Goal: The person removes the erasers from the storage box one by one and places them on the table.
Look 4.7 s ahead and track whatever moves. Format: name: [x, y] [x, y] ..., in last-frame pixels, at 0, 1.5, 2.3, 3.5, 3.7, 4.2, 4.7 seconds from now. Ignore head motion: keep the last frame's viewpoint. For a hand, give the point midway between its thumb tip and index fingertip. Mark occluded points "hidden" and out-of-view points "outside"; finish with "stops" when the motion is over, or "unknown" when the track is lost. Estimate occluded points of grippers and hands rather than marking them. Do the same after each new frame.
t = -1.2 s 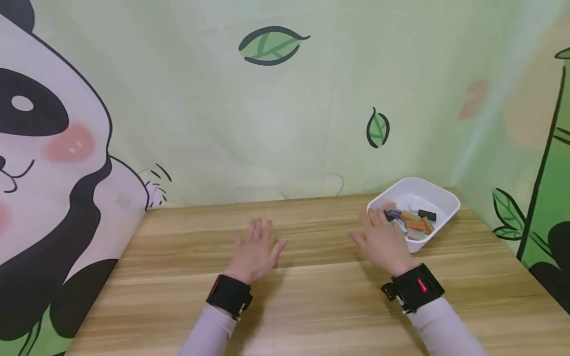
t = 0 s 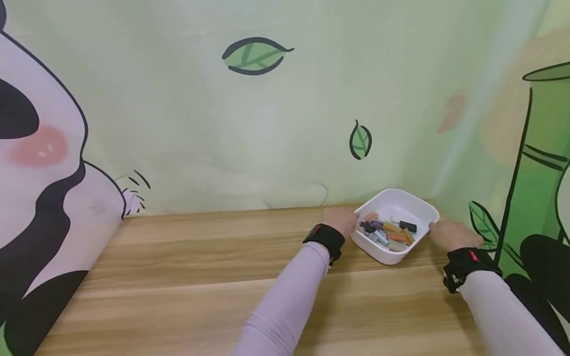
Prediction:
white plastic storage box: [395, 225] [325, 245] [289, 265] [287, 272] stops
left hand: [345, 217] [289, 245] [256, 257] [250, 267] stops
right hand: [423, 226] [345, 225] [311, 236] [308, 240] [309, 232] [276, 247] [277, 272]

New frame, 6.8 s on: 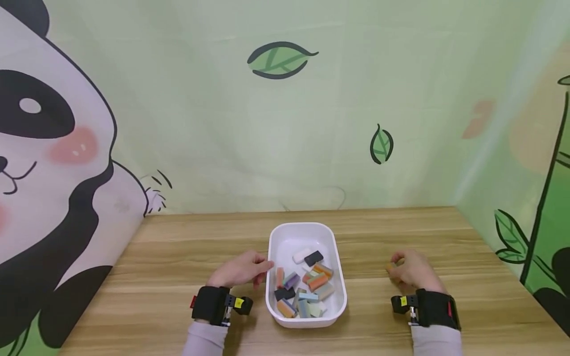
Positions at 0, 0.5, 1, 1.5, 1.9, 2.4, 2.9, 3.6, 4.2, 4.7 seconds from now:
gray-blue eraser: [304, 309] [304, 309] [304, 309] [304, 309] hidden hidden hidden [305, 283] [418, 251] [466, 279]
right hand: [379, 263] [382, 250] [356, 241] [291, 282] [295, 295] [292, 299] [292, 299] [296, 279] [397, 243] [444, 262]

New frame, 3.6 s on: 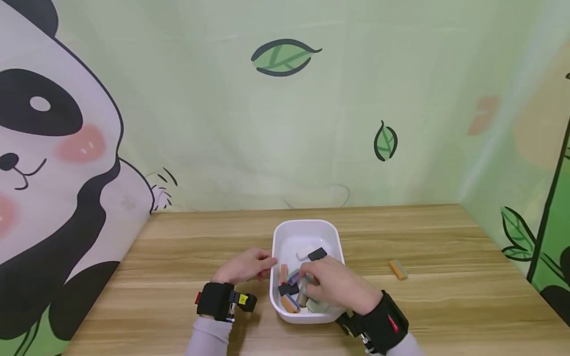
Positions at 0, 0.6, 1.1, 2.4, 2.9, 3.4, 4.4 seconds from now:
gray-blue eraser: [309, 280] [422, 248] [471, 277] [451, 277] stops
right hand: [300, 276] [401, 240] [449, 260] [430, 243] [342, 247] [297, 293] [301, 285]

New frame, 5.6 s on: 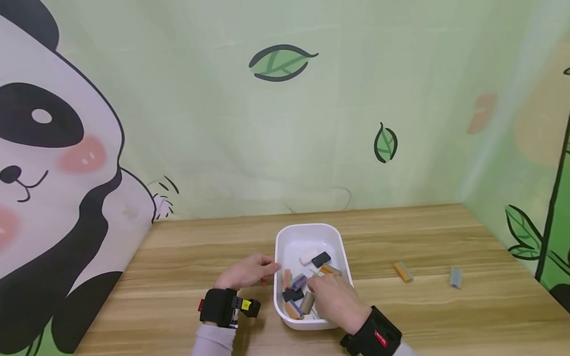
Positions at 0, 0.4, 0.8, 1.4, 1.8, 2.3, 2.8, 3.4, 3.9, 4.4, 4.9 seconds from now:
light blue eraser: hidden [317, 289] [367, 257] [407, 248] [413, 250] [410, 255] [412, 259] stops
right hand: [311, 288] [308, 284] [351, 252] [390, 244] [399, 245] [395, 250] [394, 243] [344, 242] [316, 288] [317, 283] [324, 292]

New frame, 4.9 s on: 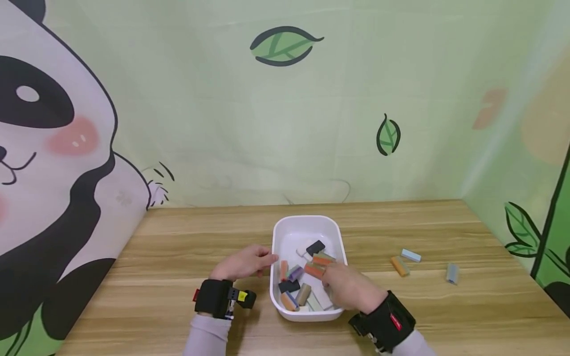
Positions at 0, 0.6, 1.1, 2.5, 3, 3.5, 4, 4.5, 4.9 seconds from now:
pale gray and pink eraser: hidden hidden [352, 261] hidden hidden [492, 289] stops
right hand: [321, 285] [324, 288] [340, 259] unknown

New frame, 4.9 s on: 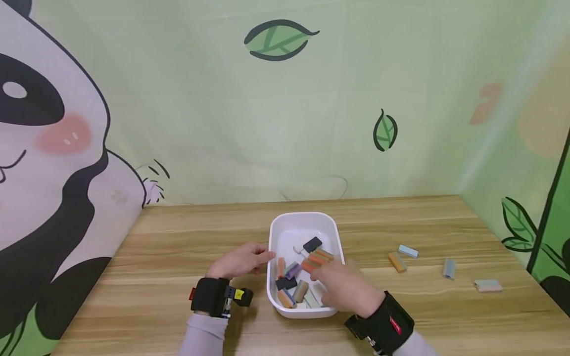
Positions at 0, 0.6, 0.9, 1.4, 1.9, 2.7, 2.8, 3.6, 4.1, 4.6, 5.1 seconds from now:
white eraser: [318, 292] [316, 292] [317, 291] [319, 291] [343, 263] [365, 257] [364, 258] [363, 261] [368, 262] hidden hidden
right hand: [311, 282] [311, 286] [313, 286] [314, 287] [331, 262] [357, 254] [356, 256] [352, 259] [346, 235] [303, 260] [284, 265]

